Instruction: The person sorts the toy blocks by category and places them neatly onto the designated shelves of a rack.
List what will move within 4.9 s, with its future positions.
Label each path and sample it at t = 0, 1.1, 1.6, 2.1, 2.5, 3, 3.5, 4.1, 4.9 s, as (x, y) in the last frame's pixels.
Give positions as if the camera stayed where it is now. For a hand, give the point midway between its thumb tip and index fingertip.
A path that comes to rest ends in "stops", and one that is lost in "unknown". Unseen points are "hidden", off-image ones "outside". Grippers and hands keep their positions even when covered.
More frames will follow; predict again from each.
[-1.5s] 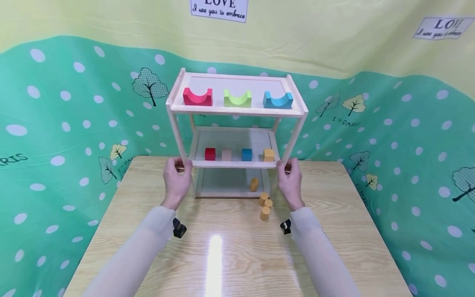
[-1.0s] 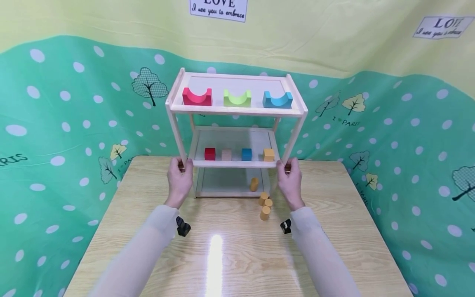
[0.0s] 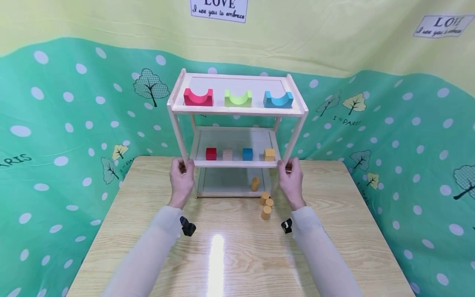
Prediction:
right hand: (280, 163) (280, 164) (279, 169) (279, 178) (275, 186) (271, 194) (268, 201) (267, 209) (264, 214)

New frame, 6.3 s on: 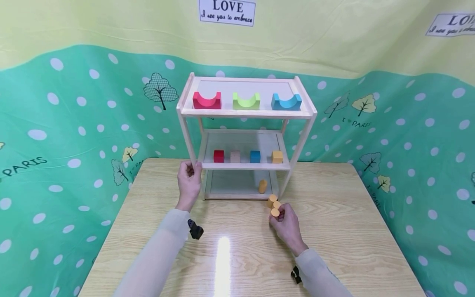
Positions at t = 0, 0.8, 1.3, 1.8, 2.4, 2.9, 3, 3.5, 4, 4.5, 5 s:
orange wooden cylinder block: (275, 214) (276, 215) (276, 215) (276, 214) (272, 213) (268, 210) (266, 209) (263, 203) (260, 195) (256, 189) (253, 186)
right hand: (273, 216) (273, 216) (273, 216) (273, 217) (269, 215) (265, 213) (264, 212) (259, 205) (256, 196) (252, 190) (250, 187)

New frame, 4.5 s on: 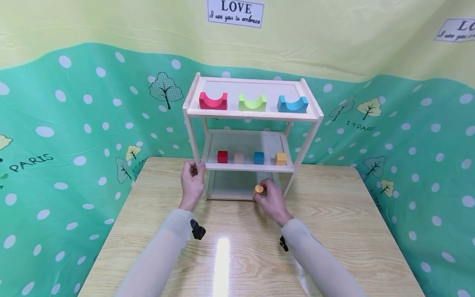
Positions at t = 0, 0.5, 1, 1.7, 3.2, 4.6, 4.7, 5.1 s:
orange wooden cylinder block: (259, 191) (256, 187) (253, 187) stops
right hand: (255, 191) (252, 188) (250, 188) (247, 187) (248, 186) (257, 198) (259, 199) (265, 202)

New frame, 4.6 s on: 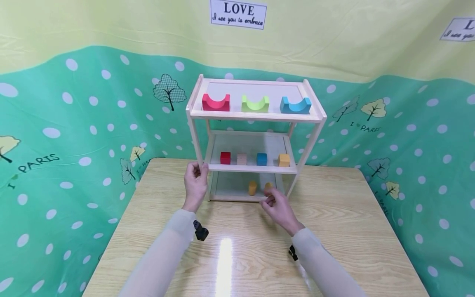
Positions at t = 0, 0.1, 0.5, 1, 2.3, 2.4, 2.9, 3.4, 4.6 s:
orange wooden cylinder block: (283, 208) (283, 208) (283, 208) (283, 208) (282, 210) (282, 211) (282, 211) (277, 212) (248, 203)
right hand: (260, 200) (261, 201) (267, 203) (275, 206) (280, 212) (280, 212) (279, 213) (273, 215) (245, 205)

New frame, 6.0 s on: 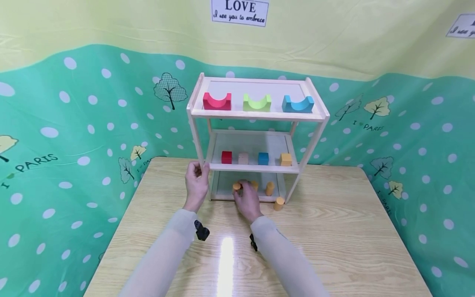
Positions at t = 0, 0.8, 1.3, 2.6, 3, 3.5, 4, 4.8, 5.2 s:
right hand: (233, 188) (234, 186) (235, 188) (244, 194) (250, 196) (260, 201) (268, 205) (279, 204) (278, 204)

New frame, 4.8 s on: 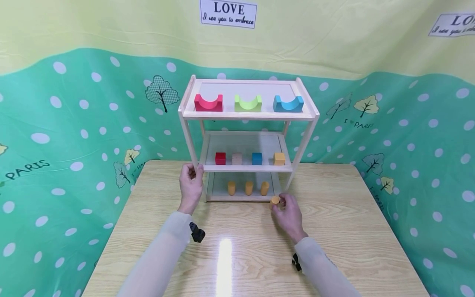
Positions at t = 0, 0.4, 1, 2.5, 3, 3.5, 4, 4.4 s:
orange wooden cylinder block: (275, 202) (274, 202) (274, 202) (247, 204) (241, 201) (234, 199) (227, 196) (222, 192)
right hand: (274, 203) (273, 203) (272, 203) (244, 205) (237, 202) (231, 200) (224, 197) (218, 194)

